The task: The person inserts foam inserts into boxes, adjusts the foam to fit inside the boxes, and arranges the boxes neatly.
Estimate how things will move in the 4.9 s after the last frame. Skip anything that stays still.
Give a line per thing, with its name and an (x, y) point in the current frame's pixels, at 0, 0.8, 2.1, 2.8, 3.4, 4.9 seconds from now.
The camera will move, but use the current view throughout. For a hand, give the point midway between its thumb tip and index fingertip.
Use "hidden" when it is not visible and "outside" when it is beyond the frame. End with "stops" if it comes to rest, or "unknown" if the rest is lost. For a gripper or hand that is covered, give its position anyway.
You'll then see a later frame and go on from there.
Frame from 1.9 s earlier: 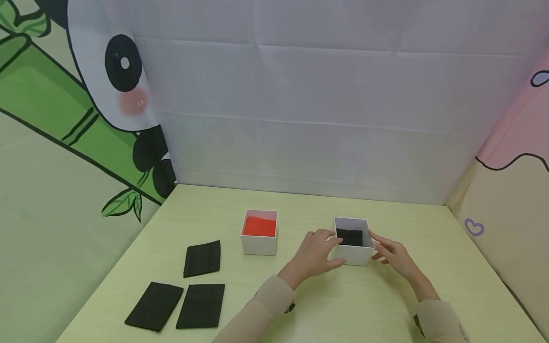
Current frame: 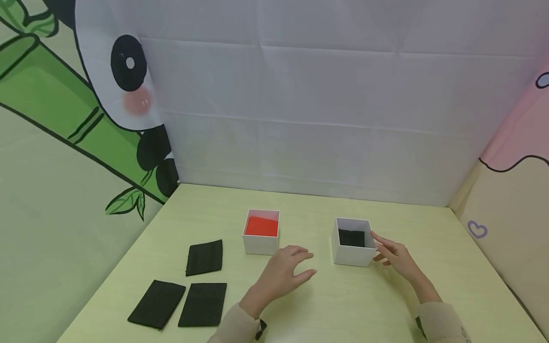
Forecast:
left hand: (307, 262) (283, 268) (239, 270) (220, 279) (207, 298) (196, 303)

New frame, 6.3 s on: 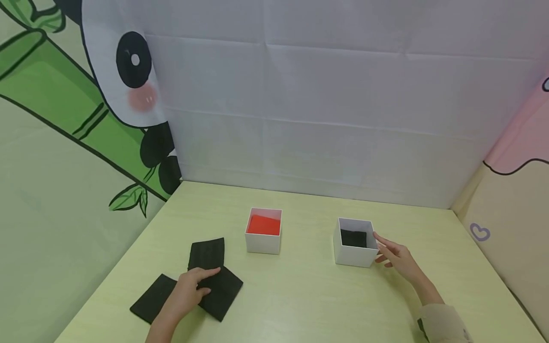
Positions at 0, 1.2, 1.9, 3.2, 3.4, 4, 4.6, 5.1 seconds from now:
black square foam insert: (219, 293) (252, 280) (272, 277) (302, 264) (307, 261) (318, 250) (334, 241) (340, 236)
left hand: (210, 279) (237, 271) (256, 267) (285, 254) (289, 250) (300, 241) (315, 232) (321, 228)

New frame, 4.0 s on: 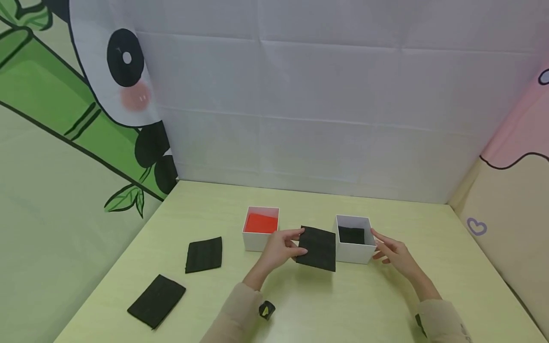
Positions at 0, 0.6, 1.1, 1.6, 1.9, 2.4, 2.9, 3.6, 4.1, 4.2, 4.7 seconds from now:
black square foam insert: (316, 249) (332, 238) (338, 234) (343, 232) (345, 232) (352, 231) stops
left hand: (298, 239) (313, 230) (319, 226) (325, 223) (327, 223) (333, 224) (336, 225) (336, 224) (336, 224) (336, 225) (343, 229)

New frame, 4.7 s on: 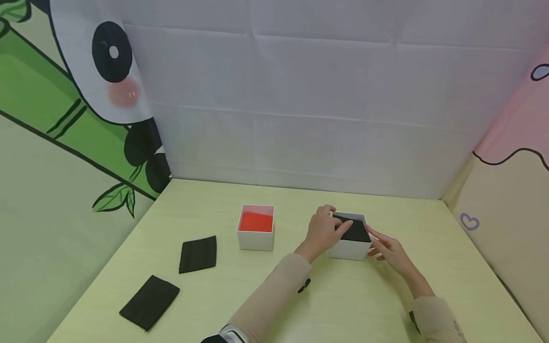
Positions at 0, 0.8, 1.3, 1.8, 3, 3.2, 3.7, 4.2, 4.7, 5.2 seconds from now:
left hand: (338, 226) (337, 239) (357, 243) (351, 242) (336, 237) stops

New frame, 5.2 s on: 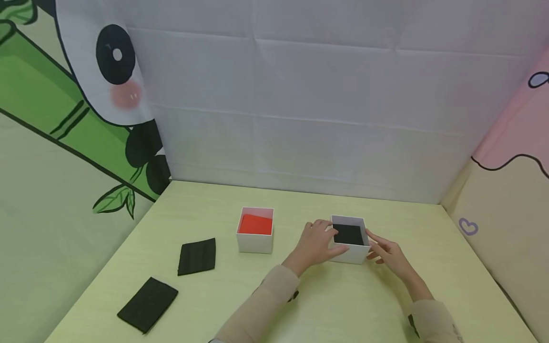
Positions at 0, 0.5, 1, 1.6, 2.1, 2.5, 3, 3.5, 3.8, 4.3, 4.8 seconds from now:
left hand: (334, 239) (331, 241) (324, 245) (311, 251) (301, 256) (290, 256) (277, 258) (260, 252) (246, 251) (230, 247) (217, 248)

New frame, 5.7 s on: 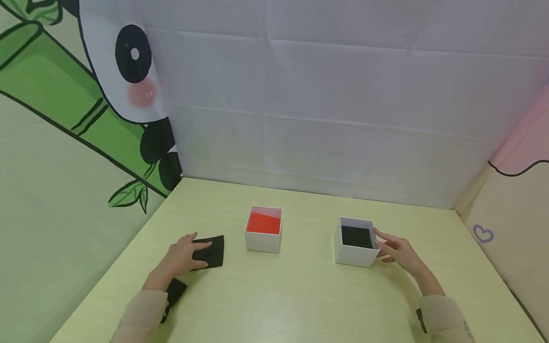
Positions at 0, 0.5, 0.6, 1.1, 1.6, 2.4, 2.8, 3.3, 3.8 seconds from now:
left hand: (202, 254) (195, 259) (195, 259) (195, 258) (195, 257) (192, 249) (193, 243) (195, 236) (202, 232)

